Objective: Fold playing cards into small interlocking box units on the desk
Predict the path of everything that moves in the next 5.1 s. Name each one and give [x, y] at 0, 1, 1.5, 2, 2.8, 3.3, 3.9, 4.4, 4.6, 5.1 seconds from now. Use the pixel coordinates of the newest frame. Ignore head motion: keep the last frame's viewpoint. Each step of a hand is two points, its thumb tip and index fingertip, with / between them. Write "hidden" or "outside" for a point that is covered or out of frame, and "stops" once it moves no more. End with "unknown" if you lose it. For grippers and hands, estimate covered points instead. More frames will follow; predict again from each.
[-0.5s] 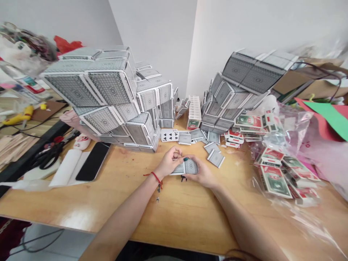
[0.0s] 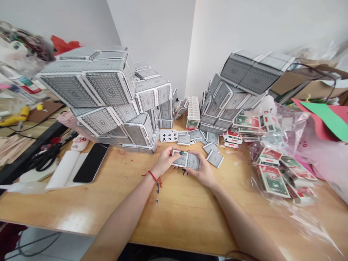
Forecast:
interlocked grey-backed folded cards: [186, 160] [189, 158] [210, 151] [211, 150] [196, 154] [195, 155] [195, 154] [194, 154] [194, 154] [191, 157]
folded grey-backed playing card: [215, 158] [215, 158] [207, 159] [200, 159] [175, 151] stops
left hand: [182, 154]/[181, 153] [175, 149]/[180, 155] [210, 165]/[211, 164] [202, 166]/[204, 151] [178, 159]/[177, 144] [177, 158]/[177, 146] [178, 157]/[178, 146] [178, 156]/[177, 146] stops
right hand: [186, 170]/[188, 153] [188, 166]/[191, 152] [205, 156]/[216, 147] [207, 154]/[218, 146] [195, 161]/[199, 148] [193, 162]/[197, 149] [193, 161]/[198, 148] [193, 161]/[197, 148] [193, 161]/[197, 148] [190, 164]/[193, 151]

